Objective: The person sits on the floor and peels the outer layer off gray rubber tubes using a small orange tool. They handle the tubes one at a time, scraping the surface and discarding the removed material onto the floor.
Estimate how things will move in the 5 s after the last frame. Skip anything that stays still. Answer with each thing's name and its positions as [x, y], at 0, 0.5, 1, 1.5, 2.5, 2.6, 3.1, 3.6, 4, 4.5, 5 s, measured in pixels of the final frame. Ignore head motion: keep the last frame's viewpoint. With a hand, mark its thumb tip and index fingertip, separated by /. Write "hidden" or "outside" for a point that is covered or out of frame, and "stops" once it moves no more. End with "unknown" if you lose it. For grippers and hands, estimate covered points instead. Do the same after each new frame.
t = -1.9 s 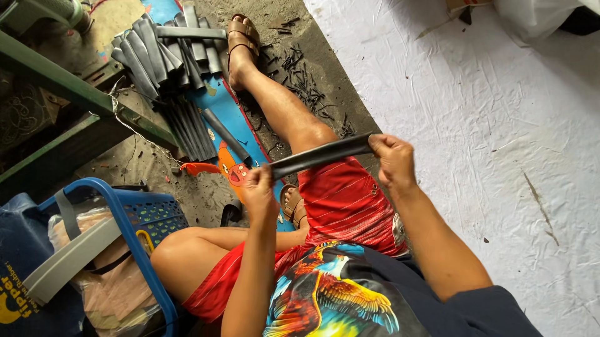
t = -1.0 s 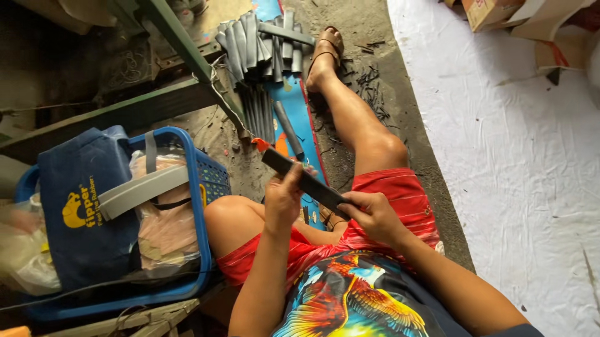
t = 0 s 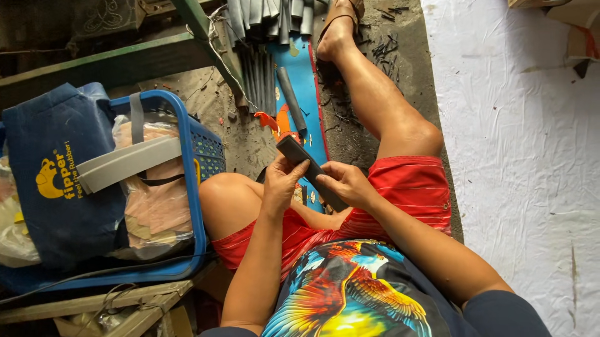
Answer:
flat dark gray rubber tube: [312, 173] [320, 185] [314, 170] [324, 168] [330, 173] [330, 174] [323, 163] [307, 173] [315, 177] [292, 171] [288, 172]
left hand: [309, 160]/[304, 155] [318, 161]/[316, 161] [326, 166]/[326, 161] [328, 167]/[330, 162] [332, 178]/[336, 173] [332, 178]/[336, 173] [331, 164]/[332, 165] [293, 151]/[292, 149] [321, 157]/[318, 154] [269, 143]/[269, 145] [252, 158]/[256, 152]
right hand: [316, 181]/[313, 179] [316, 174]/[315, 179] [324, 176]/[319, 164] [339, 169]/[334, 165] [338, 179]/[341, 175] [338, 178]/[341, 176] [347, 152]/[346, 151] [320, 182]/[315, 181] [317, 176]/[318, 184] [321, 180]/[330, 193] [313, 178]/[298, 193]

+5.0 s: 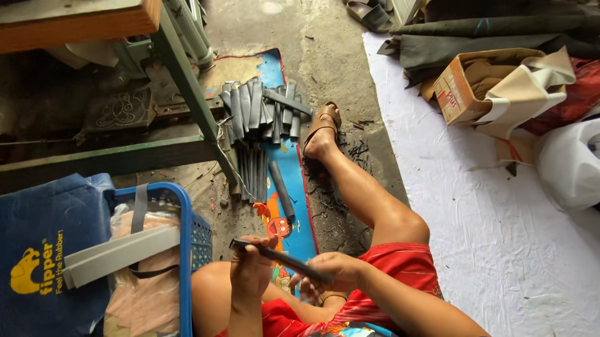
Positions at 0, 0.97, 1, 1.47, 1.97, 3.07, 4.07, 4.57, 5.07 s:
flat dark gray rubber tube: [281, 260] [295, 246] [297, 243] [315, 237] [308, 230] [246, 101] stops
round dark gray rubber tube: hidden hidden hidden hidden hidden hidden [254, 166] [271, 198] [280, 232]
left hand: [252, 248]/[256, 243] [254, 223]/[258, 224] [256, 223]/[260, 223] unknown
right hand: [308, 267]/[292, 283] [325, 265]/[331, 271] [328, 261]/[335, 268] [358, 243]/[354, 252] [360, 245]/[362, 260] [244, 126]/[250, 132] [248, 192]/[251, 192] [295, 226]/[290, 222] [281, 242]/[284, 242]

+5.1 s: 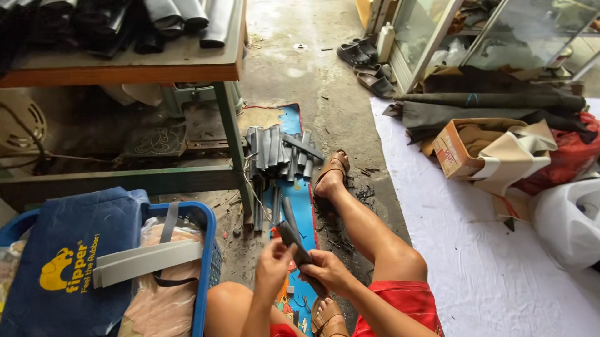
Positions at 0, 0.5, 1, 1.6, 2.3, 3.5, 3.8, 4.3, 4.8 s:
round dark gray rubber tube: [301, 257] [302, 225] [297, 242] [296, 260] [287, 232] [284, 225] [286, 219] [296, 208] [301, 263]
orange cloth tool on a wire: [281, 240] [286, 240] [282, 237] [276, 236] [270, 226] [264, 227] [278, 226] [269, 222] [267, 221]
left hand: [295, 246]/[289, 243] [287, 230]/[284, 225] [285, 233]/[288, 234] [279, 236]/[274, 239] [276, 227]/[272, 222] [277, 223]/[264, 215] [278, 229]/[284, 220] [284, 226]/[281, 221] [280, 224]/[278, 218]
right hand: [300, 267]/[303, 267] [291, 236]/[293, 224] [281, 247]/[280, 233] [286, 261]/[282, 265] [276, 233]/[278, 238] [277, 234]/[277, 242] [280, 228]/[280, 234] [291, 208]/[290, 217] [297, 264]/[294, 256]

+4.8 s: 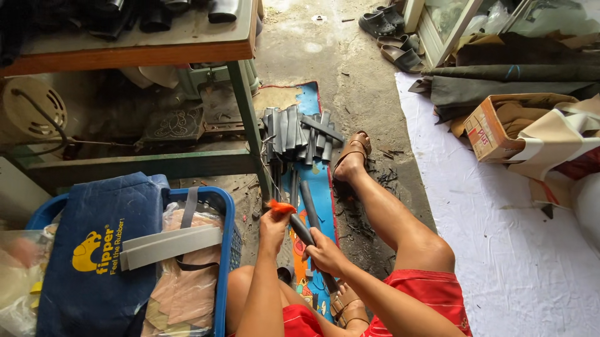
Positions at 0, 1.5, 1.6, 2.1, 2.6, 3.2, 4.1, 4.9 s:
round dark gray rubber tube: [313, 251] [274, 185] [269, 174] [264, 181] [270, 188] stops
orange cloth tool on a wire: [280, 207] hidden [284, 212] [280, 206] [286, 250] [289, 231] stops
light gray flat strip: [172, 245] [172, 245] [172, 245] [172, 245] [172, 245] [156, 254] [178, 260] [309, 234]
light gray flat strip: hidden hidden hidden hidden hidden [148, 267] [167, 265] [166, 274]
left hand: [292, 211]/[291, 205] [279, 182]/[285, 189] [272, 173]/[280, 182] [263, 162]/[270, 170] [287, 216]/[288, 224] [297, 228]/[295, 223] [293, 220]/[294, 216] [287, 222]/[290, 219]
right hand: [309, 252]/[305, 244] [281, 177]/[279, 187] [284, 185]/[280, 196] [284, 211]/[281, 214] [289, 284]/[291, 283] [184, 270]/[184, 243] [197, 255]/[197, 253] [309, 259]/[308, 249]

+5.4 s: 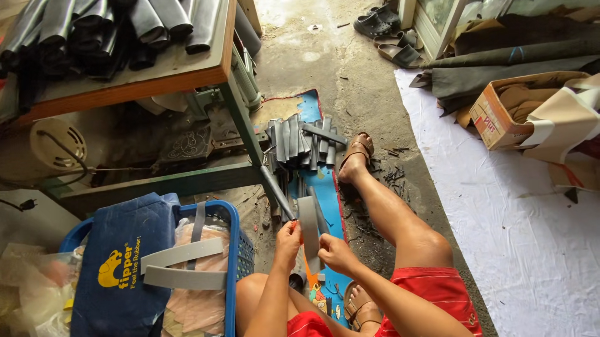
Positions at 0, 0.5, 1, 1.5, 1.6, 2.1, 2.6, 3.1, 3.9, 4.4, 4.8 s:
orange cloth tool on a wire: [295, 230] [306, 235] [311, 237] [316, 238] [315, 240] [312, 250] [317, 245] [315, 245] [303, 248] [301, 245] [304, 240]
light gray flat strip: [310, 234] [306, 245] [299, 236] [344, 229] [345, 238] [319, 255] [315, 235] [318, 233] [317, 259] [316, 261] hidden
left hand: [300, 218]/[304, 228] [307, 221]/[311, 228] [308, 236]/[312, 235] [309, 230]/[306, 230] [305, 232]/[304, 229] stops
right hand: [321, 251]/[316, 250] [314, 247]/[309, 238] [296, 220]/[301, 216] [335, 216]/[344, 196] [334, 223]/[331, 207] [307, 231]/[303, 237] [309, 235]/[314, 234] [310, 232]/[318, 233] [312, 239]/[304, 238] [305, 244]/[309, 239] [310, 230]/[310, 234]

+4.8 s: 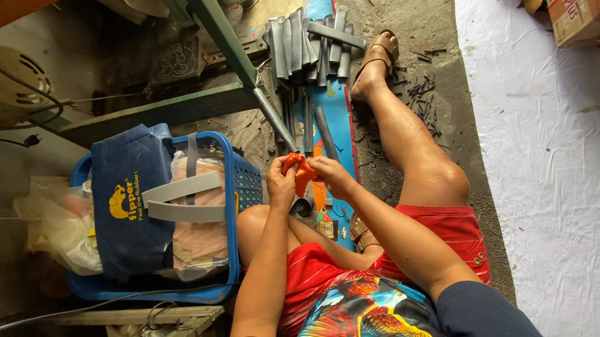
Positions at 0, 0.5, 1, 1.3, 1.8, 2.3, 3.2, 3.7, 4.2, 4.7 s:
round dark gray rubber tube: [276, 120] [276, 120] [276, 120] [276, 120] [276, 120] [276, 120] [276, 120] [276, 120] [267, 123] [274, 152]
orange cloth tool on a wire: [300, 171] [303, 170] [305, 179] [310, 174] [312, 180] [311, 183] [313, 183] [289, 177] [288, 200] hidden
left hand: [297, 161]/[293, 158] [301, 161]/[296, 158] [295, 158]/[292, 156] [305, 164]/[304, 161] [304, 159]/[301, 159] [300, 162]/[298, 160] [293, 168]/[282, 164] [290, 167]/[301, 172] [282, 172]/[290, 181] [297, 212]/[277, 187]
right hand: [306, 161]/[306, 165] [312, 155]/[311, 160] [304, 171]/[306, 174] [304, 172]/[306, 169] [313, 193]/[318, 191] [312, 201]/[315, 198] [311, 175]/[310, 179] [293, 212]/[306, 213] [280, 158]/[277, 152] [287, 197]/[290, 197]

